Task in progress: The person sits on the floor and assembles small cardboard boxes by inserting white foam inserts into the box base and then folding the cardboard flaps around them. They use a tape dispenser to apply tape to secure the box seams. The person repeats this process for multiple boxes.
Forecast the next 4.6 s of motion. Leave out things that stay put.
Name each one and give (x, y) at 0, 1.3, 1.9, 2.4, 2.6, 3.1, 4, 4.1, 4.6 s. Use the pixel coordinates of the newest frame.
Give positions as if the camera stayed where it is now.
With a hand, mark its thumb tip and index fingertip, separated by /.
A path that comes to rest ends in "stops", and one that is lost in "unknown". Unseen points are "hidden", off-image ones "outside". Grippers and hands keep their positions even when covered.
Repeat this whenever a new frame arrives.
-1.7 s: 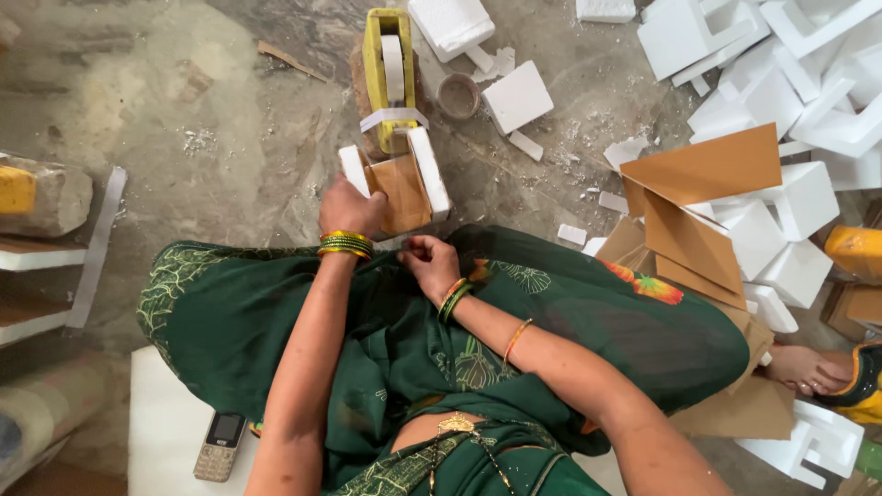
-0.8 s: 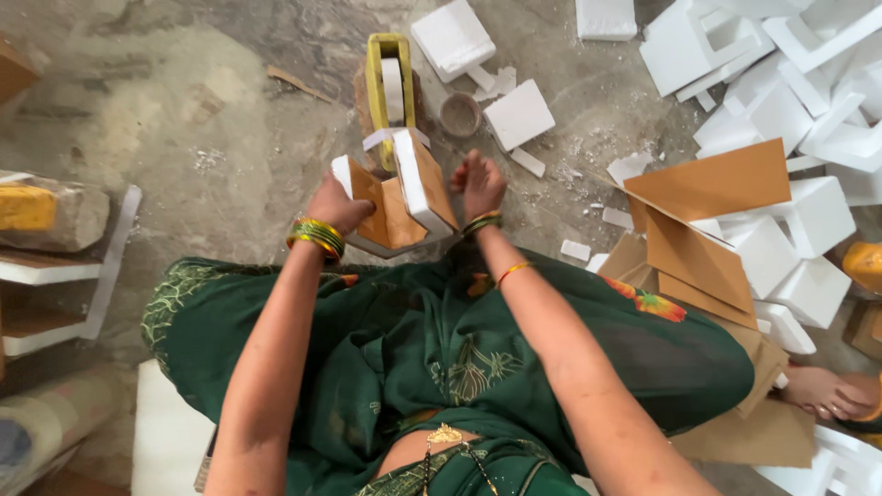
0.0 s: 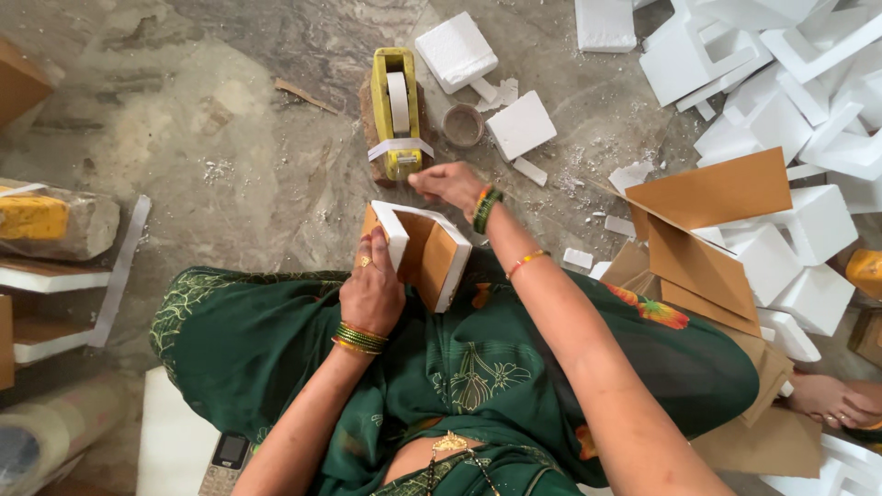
cardboard-wrapped U-shaped foam insert: (416, 254) (367, 214) (360, 220) (430, 272) (229, 202) hidden hidden hidden hidden
white U-shaped foam insert: (696, 62) (696, 62) (696, 62) (696, 62) (696, 62) (696, 62) (568, 90) (539, 131) (523, 207)
white U-shaped foam insert: hidden hidden hidden hidden hidden hidden outside (539, 12) (533, 109)
flat white foam square: (521, 125) (521, 125) (521, 125) (521, 125) (521, 125) (521, 125) (500, 98) (457, 110) (384, 192)
left hand: (388, 272)/(371, 228) (346, 242)/(318, 223) (345, 247)/(321, 231) (389, 282)/(374, 227) (282, 247)/(250, 220) (166, 261)/(140, 249) (218, 258)/(205, 258) (220, 260)/(207, 260) (226, 269)/(213, 270)
right hand: (416, 182)/(418, 186) (423, 235)/(419, 250) (431, 219)/(431, 219) (476, 195)/(468, 192) (534, 170)/(523, 168) (612, 97)/(623, 72) (554, 138)/(540, 127) (525, 178)/(522, 173) (599, 193)/(620, 144)

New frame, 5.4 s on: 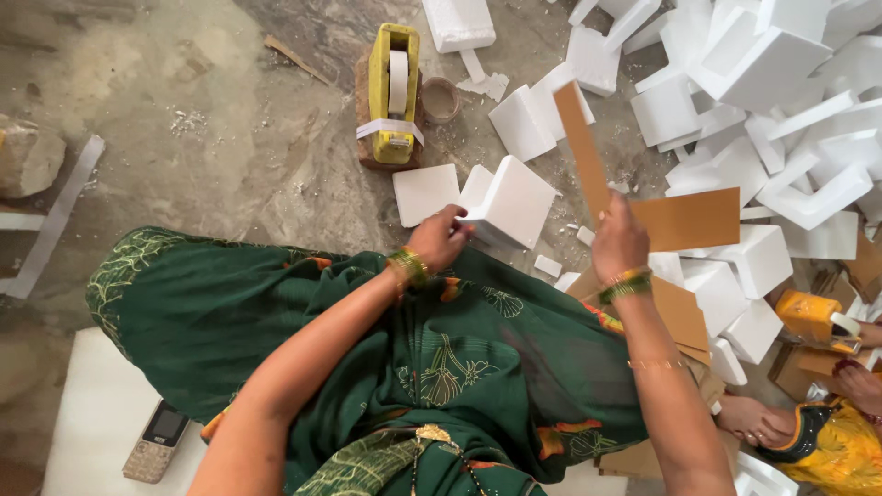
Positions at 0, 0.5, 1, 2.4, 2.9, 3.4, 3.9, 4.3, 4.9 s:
white U-shaped foam insert: (507, 203) (453, 202) (344, 193) (331, 220) (360, 212) (371, 216) (385, 229) (384, 234) (382, 225)
orange-brown cardboard liner strip: (584, 154) (629, 151) (405, 192) (367, 199) (371, 227) (378, 233) (383, 227) (384, 230) (382, 220)
left hand: (470, 225)/(462, 211) (441, 246)/(445, 224) (345, 235)/(364, 216) (346, 212)/(349, 215) (349, 218)/(330, 216) (358, 215)/(352, 220) (351, 218)/(330, 215) (364, 230)/(347, 222) (357, 208)/(361, 205)
right hand: (603, 216)/(607, 194) (614, 212)/(617, 197) (433, 211)/(428, 205) (388, 204)/(403, 189) (375, 205)/(377, 195) (387, 222)/(390, 192) (393, 230)/(407, 205) (399, 238)/(436, 219) (406, 208)/(414, 213)

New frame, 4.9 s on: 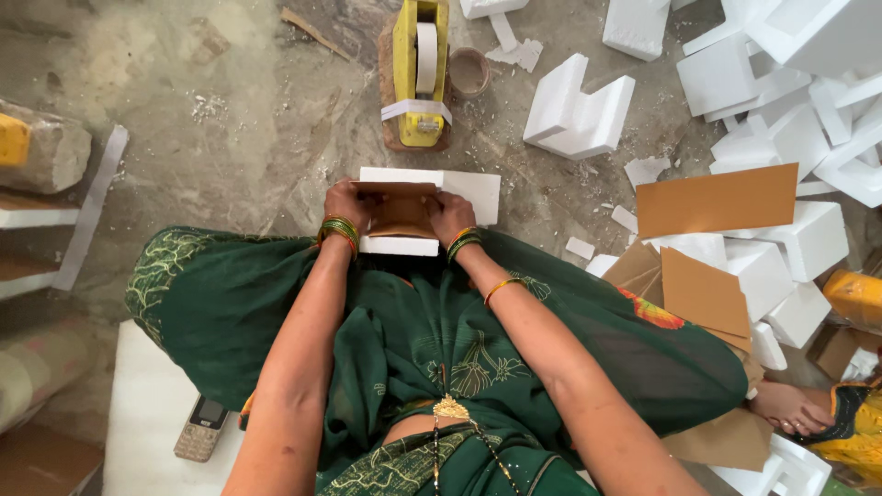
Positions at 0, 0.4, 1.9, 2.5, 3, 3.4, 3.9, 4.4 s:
white U-shaped foam insert: (400, 212) (398, 216) (410, 222) (428, 220) (361, 180) (369, 178) (374, 180) (374, 184)
orange-brown cardboard liner strip: (400, 211) (399, 216) (410, 225) (421, 237) (373, 187) (384, 190) (391, 194) (390, 197)
stack of brown cardboard strips: (685, 292) (685, 292) (685, 292) (685, 292) (685, 292) (711, 307) (683, 240) (600, 148)
orange-brown cardboard strip: (717, 200) (717, 200) (717, 200) (717, 200) (717, 200) (717, 200) (748, 149) (739, 117)
left hand: (373, 199)/(377, 195) (373, 199)/(381, 195) (390, 223)/(375, 199) (407, 208)/(396, 180) (342, 189)/(326, 169) (348, 186)/(330, 170) (357, 191)/(335, 172) (357, 188)/(340, 172)
right hand: (424, 197)/(433, 201) (422, 206)/(435, 209) (418, 233)/(455, 188) (474, 212)/(476, 181) (737, 251)/(742, 253) (767, 381)/(763, 396) (673, 352)/(681, 359) (775, 314)/(789, 303)

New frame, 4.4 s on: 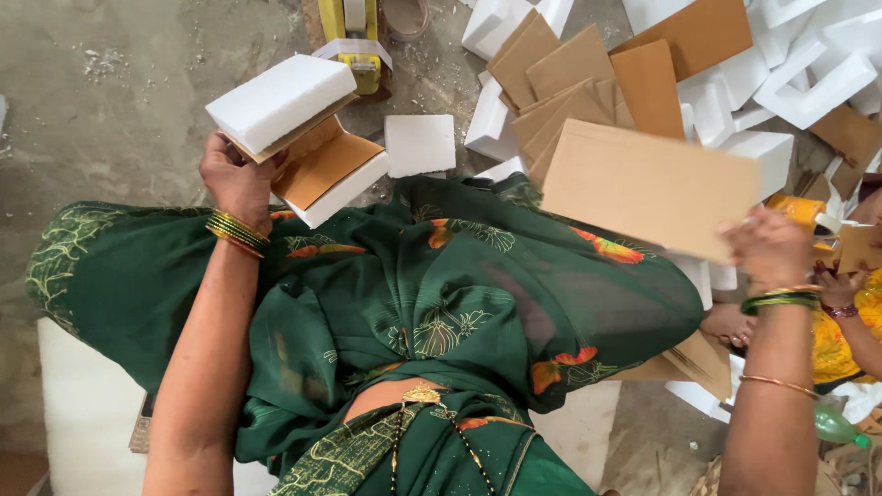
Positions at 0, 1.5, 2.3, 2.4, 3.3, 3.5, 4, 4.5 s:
white U-shaped foam insert: (296, 138) (287, 124) (122, 132) (81, 128) (208, 102) (247, 114) (292, 124) (325, 149)
orange-brown cardboard liner strip: (317, 152) (305, 141) (142, 112) (106, 97) (213, 94) (268, 117) (314, 142) (345, 171)
tan cardboard wrapper strip: (650, 190) hidden (520, 10) (386, 61) (283, 122) (267, 108) (193, 57) (228, 77)
left hand: (276, 144)/(252, 126) (263, 136)/(236, 118) (183, 147)/(172, 115) (159, 150)/(145, 113) (223, 126)/(214, 116) (230, 130)/(216, 115) (269, 138)/(215, 120) (245, 129)/(152, 75)

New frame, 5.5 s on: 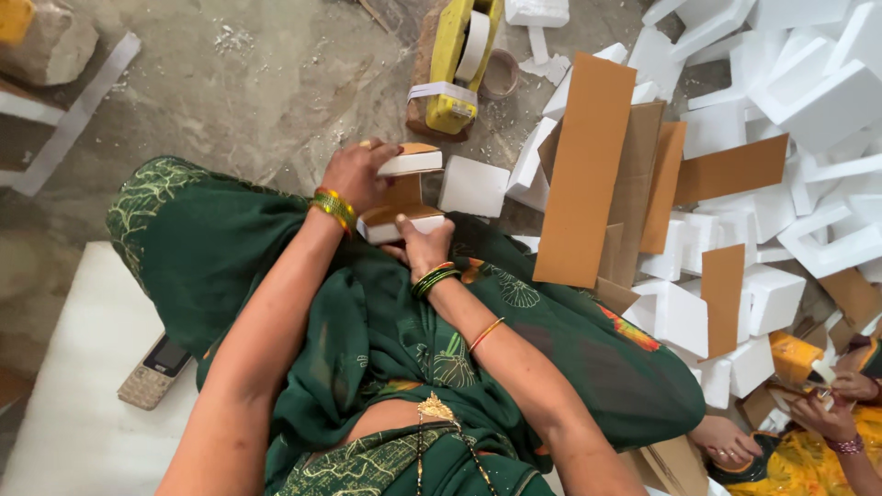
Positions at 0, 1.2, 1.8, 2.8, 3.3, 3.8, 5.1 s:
white U-shaped foam insert: (405, 193) (419, 207) (422, 198) (421, 206) stops
orange-brown cardboard liner strip: (401, 196) (415, 204) (419, 198) (421, 206) stops
tan cardboard wrapper strip: (411, 152) (398, 262) (402, 254) (405, 261) stops
left hand: (387, 185)/(397, 150) (411, 134)/(416, 152) (424, 124)/(404, 150) (402, 136)/(394, 153) (404, 137)/(396, 154) (405, 140)/(396, 156) (421, 137)/(401, 157)
right hand: (400, 222)/(428, 216) (441, 176)/(455, 161) (428, 174)/(449, 159) (430, 198)/(433, 201) (465, 187)/(475, 164) (460, 166)/(466, 145) (435, 192)/(440, 180)

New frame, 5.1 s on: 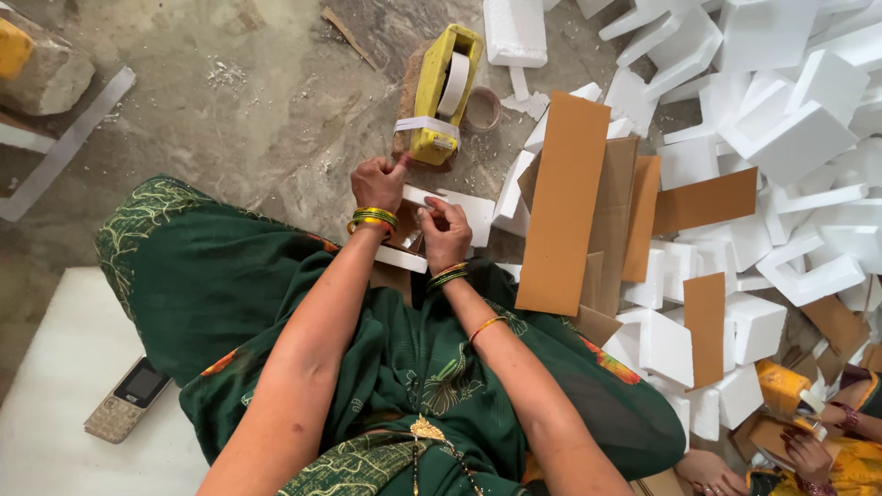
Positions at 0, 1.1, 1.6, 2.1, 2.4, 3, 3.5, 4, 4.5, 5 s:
white U-shaped foam insert: (409, 229) (390, 230) (390, 234) (388, 232) (388, 236) (402, 241) (405, 227) (426, 233) (422, 229) (411, 227)
orange-brown cardboard liner strip: (405, 227) (371, 218) (373, 221) (371, 221) (401, 240) (403, 242) (403, 228) (424, 232) (405, 226) (409, 226)
left hand: (409, 160)/(389, 178) (442, 190)/(434, 187) (448, 191)/(426, 175) (442, 188)/(426, 178) (443, 201)/(428, 185) (418, 170)/(409, 165) (383, 201)/(395, 176) (404, 200)/(417, 182) stops
right hand: (422, 212)/(428, 200) (425, 207)/(443, 196) (435, 222)/(451, 212) (427, 220)/(434, 219) (420, 226)/(433, 220) (418, 225)/(425, 204) (428, 223)/(435, 201) (458, 138)/(460, 135) (410, 228)/(408, 226) (428, 225)/(438, 210)

